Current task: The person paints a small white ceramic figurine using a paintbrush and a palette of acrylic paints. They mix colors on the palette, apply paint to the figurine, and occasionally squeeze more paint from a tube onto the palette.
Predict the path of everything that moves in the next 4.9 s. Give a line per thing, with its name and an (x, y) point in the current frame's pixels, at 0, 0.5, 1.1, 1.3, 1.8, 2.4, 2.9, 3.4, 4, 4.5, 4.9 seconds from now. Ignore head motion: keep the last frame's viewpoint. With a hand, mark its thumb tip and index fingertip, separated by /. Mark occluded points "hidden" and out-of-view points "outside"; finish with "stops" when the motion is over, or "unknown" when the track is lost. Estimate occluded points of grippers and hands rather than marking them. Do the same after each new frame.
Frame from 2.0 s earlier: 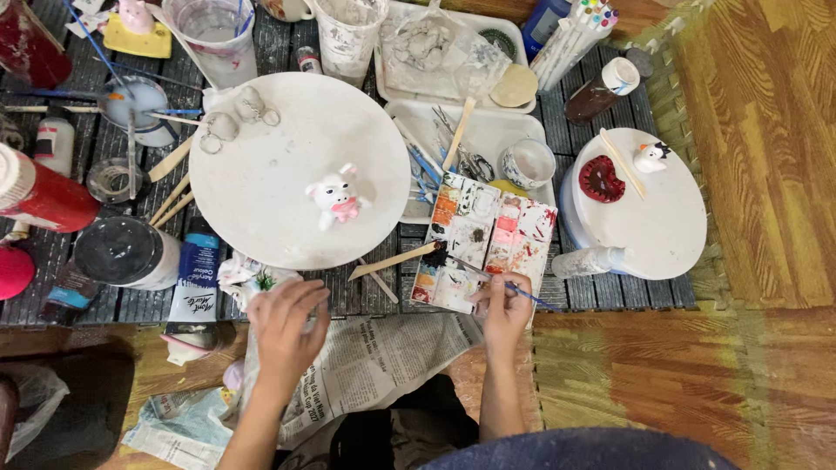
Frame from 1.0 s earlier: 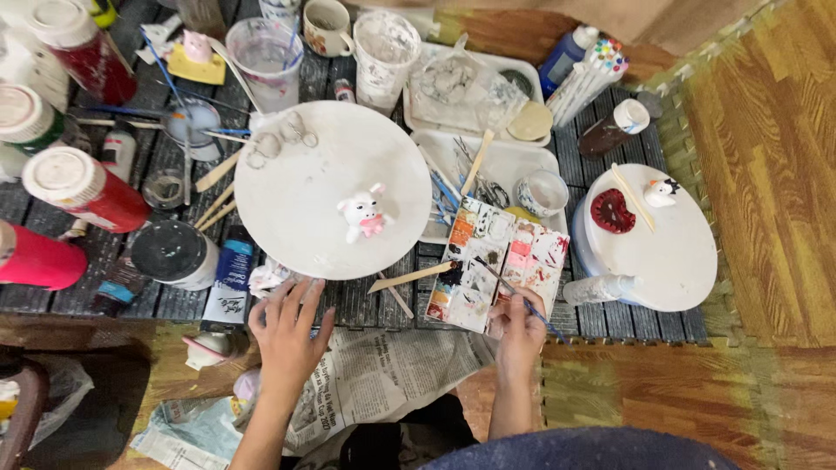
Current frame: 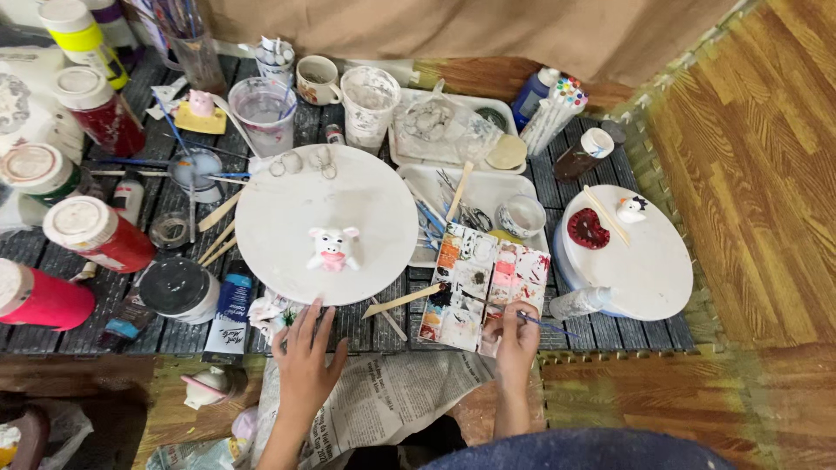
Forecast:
blue-handled paintbrush: (525, 317) (511, 310) (511, 309) (509, 309) (499, 312) (505, 310) (500, 313) (507, 311) (503, 311) (506, 312) (499, 331)
left hand: (343, 343)/(329, 310) (345, 343)/(331, 313) (342, 342)/(329, 315) (342, 344)/(329, 316) (342, 344)/(331, 315) (341, 342)/(329, 315) (340, 342)/(328, 315) (339, 343)/(329, 316) (341, 342)/(329, 315) (340, 343)/(328, 315) (364, 353)/(361, 338)
right hand: (511, 309)/(508, 310) (499, 306)/(502, 304) (497, 305)/(499, 304) (489, 303)/(493, 303) (483, 306)/(487, 306) (495, 309)/(498, 306) (483, 310)/(485, 306) (495, 311)/(498, 307) (487, 305)/(488, 304) (494, 309)/(495, 309) (502, 335)/(491, 328)

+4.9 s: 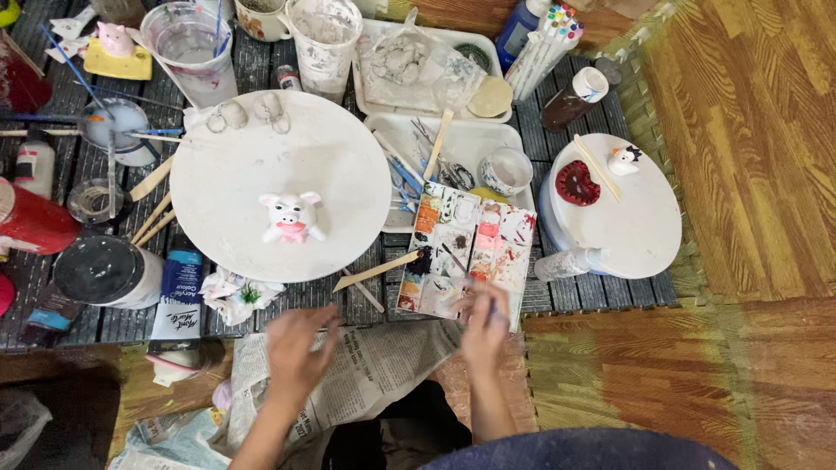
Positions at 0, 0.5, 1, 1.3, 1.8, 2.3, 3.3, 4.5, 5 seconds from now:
blue-handled paintbrush: (481, 290) (394, 341) (351, 313) (346, 311) (386, 317) (392, 326) (387, 322) (383, 330) (382, 332)
flat wooden stick: (378, 270) (378, 270) (378, 271) (409, 277) (461, 297) (463, 300) (465, 301) (466, 293) (463, 302)
left hand: (339, 323)/(335, 307) (397, 339)/(399, 340) (351, 354)/(348, 351) (345, 354)/(345, 349) (380, 342)/(379, 327) (384, 349)/(385, 331) (380, 349)/(388, 341) (370, 347)/(383, 356) (371, 350)/(383, 360)
right hand: (484, 294)/(472, 288) (395, 322)/(394, 286) (390, 280)/(374, 264) (411, 281)/(406, 269) (469, 304)/(471, 301) (469, 305)/(469, 301) (467, 306)/(468, 302) (471, 299)/(472, 296) (468, 305)/(468, 304)

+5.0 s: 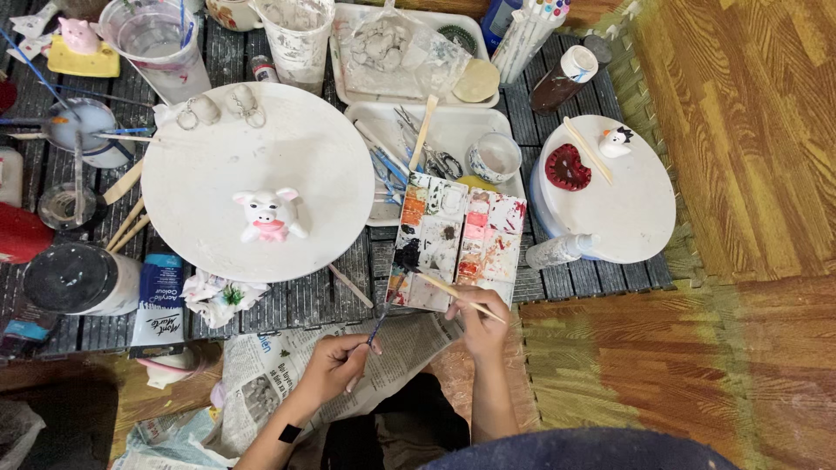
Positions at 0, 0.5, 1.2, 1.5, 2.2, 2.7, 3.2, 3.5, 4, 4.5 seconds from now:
blue-handled paintbrush: (376, 328) (372, 326) (374, 325) (373, 325) (374, 325) (370, 326) (86, 213) (51, 151) hidden hidden
flat wooden stick: (457, 295) (451, 305) (455, 306) (476, 294) (476, 292) (473, 289) (496, 284) (499, 276) (475, 259) (470, 260)
left hand: (365, 347)/(378, 356) (365, 345)/(375, 349) (367, 350)/(373, 345) (366, 349)/(371, 337) (367, 346)/(370, 331) (362, 342)/(363, 329) (82, 270)/(78, 266) (70, 159)/(62, 164) (14, 112)/(20, 119) (45, 77)/(43, 76)
right hand: (462, 298)/(462, 297) (458, 308)/(458, 307) (460, 310)/(460, 307) (477, 298)/(476, 294) (478, 296)/(478, 293) (476, 292)/(474, 288) (498, 288)/(498, 284) (508, 278)/(501, 279) (486, 262)/(478, 261) (481, 263)/(473, 262)

